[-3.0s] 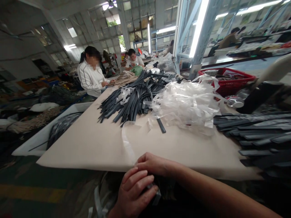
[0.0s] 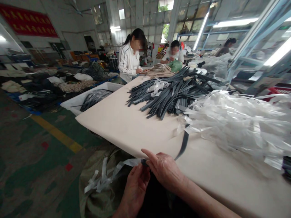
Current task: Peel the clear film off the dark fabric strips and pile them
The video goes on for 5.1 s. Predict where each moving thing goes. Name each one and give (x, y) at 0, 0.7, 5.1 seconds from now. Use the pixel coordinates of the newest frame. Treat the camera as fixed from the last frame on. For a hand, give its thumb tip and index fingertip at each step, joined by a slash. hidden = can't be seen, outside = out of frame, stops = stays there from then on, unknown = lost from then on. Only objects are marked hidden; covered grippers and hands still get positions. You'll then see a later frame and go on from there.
dark fabric strip: (181, 151) (179, 148) (154, 171)
clear film sleeve: (123, 165) (121, 159) (167, 183)
left hand: (142, 164)/(143, 164) (134, 158)/(136, 159) (156, 175)/(158, 174)
right hand: (149, 162)/(142, 151) (149, 160)/(141, 150) (193, 167)/(181, 168)

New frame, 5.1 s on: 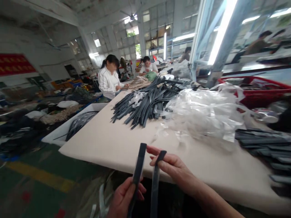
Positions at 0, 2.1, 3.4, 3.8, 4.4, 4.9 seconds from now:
dark fabric strip: (136, 179) outside outside hidden hidden hidden
clear film sleeve: (155, 188) outside outside hidden hidden hidden
clear film sleeve: hidden hidden hidden (224, 127) (228, 164) (217, 159)
left hand: (136, 182)/(142, 181) outside unknown

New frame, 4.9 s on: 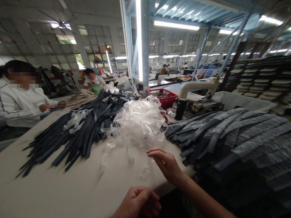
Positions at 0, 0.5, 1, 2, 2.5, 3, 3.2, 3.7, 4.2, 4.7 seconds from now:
clear film sleeve: (149, 165) (154, 160) (162, 156) (120, 174) outside outside hidden outside outside outside
left hand: (151, 189)/(157, 201) (146, 176)/(147, 171) (157, 189)/(158, 185) unknown
right hand: (155, 158)/(150, 158) (171, 169)/(166, 167) (158, 165)/(153, 174) (146, 125)/(143, 127) (117, 139)/(116, 142) (88, 146)/(83, 147) (87, 144)/(81, 146) outside outside outside

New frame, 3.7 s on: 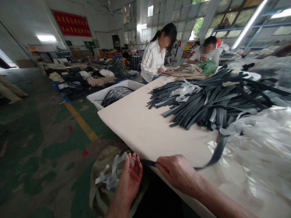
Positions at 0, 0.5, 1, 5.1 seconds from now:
clear film sleeve: (121, 160) (123, 163) (122, 164) outside
dark fabric strip: (207, 165) (204, 168) (204, 168) outside
left hand: (129, 158)/(130, 155) (134, 161)/(135, 158) (134, 161)/(135, 158) (135, 171)/(137, 162)
right hand: (158, 162)/(163, 169) (153, 166)/(158, 173) (154, 165)/(159, 172) outside

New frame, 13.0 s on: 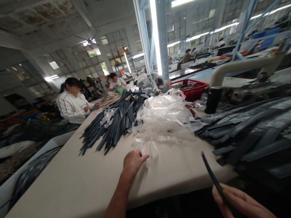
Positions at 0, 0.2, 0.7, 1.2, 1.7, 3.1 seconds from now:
dark fabric strip: hidden (201, 182) (163, 154) (162, 152) (189, 177) (121, 193)
clear film sleeve: (144, 148) (146, 145) (162, 167) (165, 163) (154, 153) (117, 191)
left hand: (148, 154)/(143, 161) (148, 153)/(147, 159) (169, 180)/(167, 180) (177, 189)/(178, 193) (162, 163)/(162, 167) (125, 198)/(128, 192)

